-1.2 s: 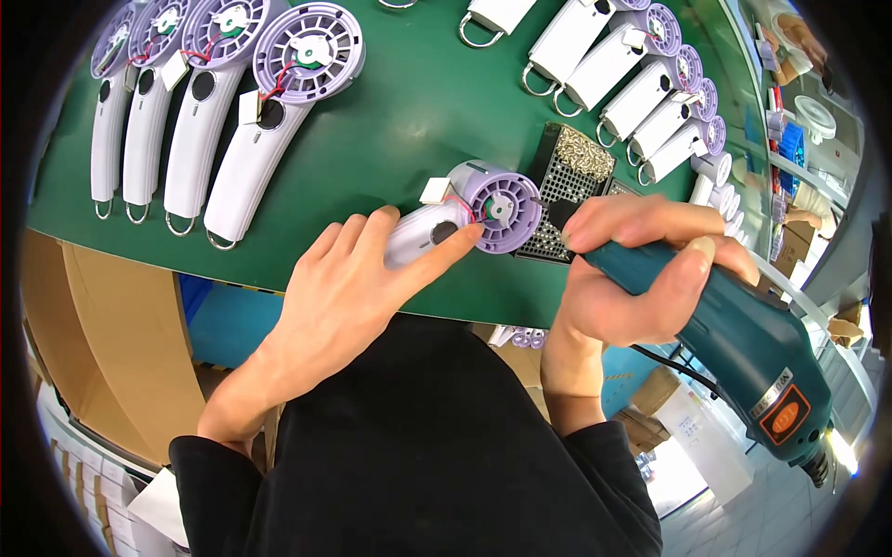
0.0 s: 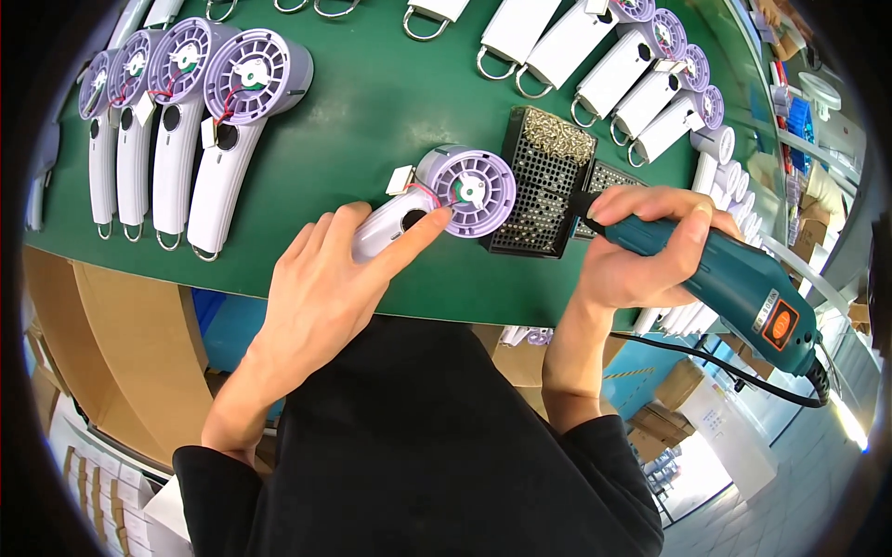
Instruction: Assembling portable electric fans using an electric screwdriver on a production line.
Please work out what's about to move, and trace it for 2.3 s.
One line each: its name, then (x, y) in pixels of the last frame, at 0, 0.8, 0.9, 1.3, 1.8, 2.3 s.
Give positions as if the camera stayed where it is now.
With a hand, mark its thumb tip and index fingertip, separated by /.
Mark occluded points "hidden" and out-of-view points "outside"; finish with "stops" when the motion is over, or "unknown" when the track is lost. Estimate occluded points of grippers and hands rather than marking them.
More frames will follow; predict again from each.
teal electric screwdriver: (711, 272) (676, 391) (675, 389) (625, 382) (687, 387) (719, 249)
right hand: (699, 211)/(701, 200) (716, 417)/(737, 328) (708, 400)/(720, 316) (596, 345)/(632, 287) (721, 400)/(750, 334) (709, 188)/(702, 183)

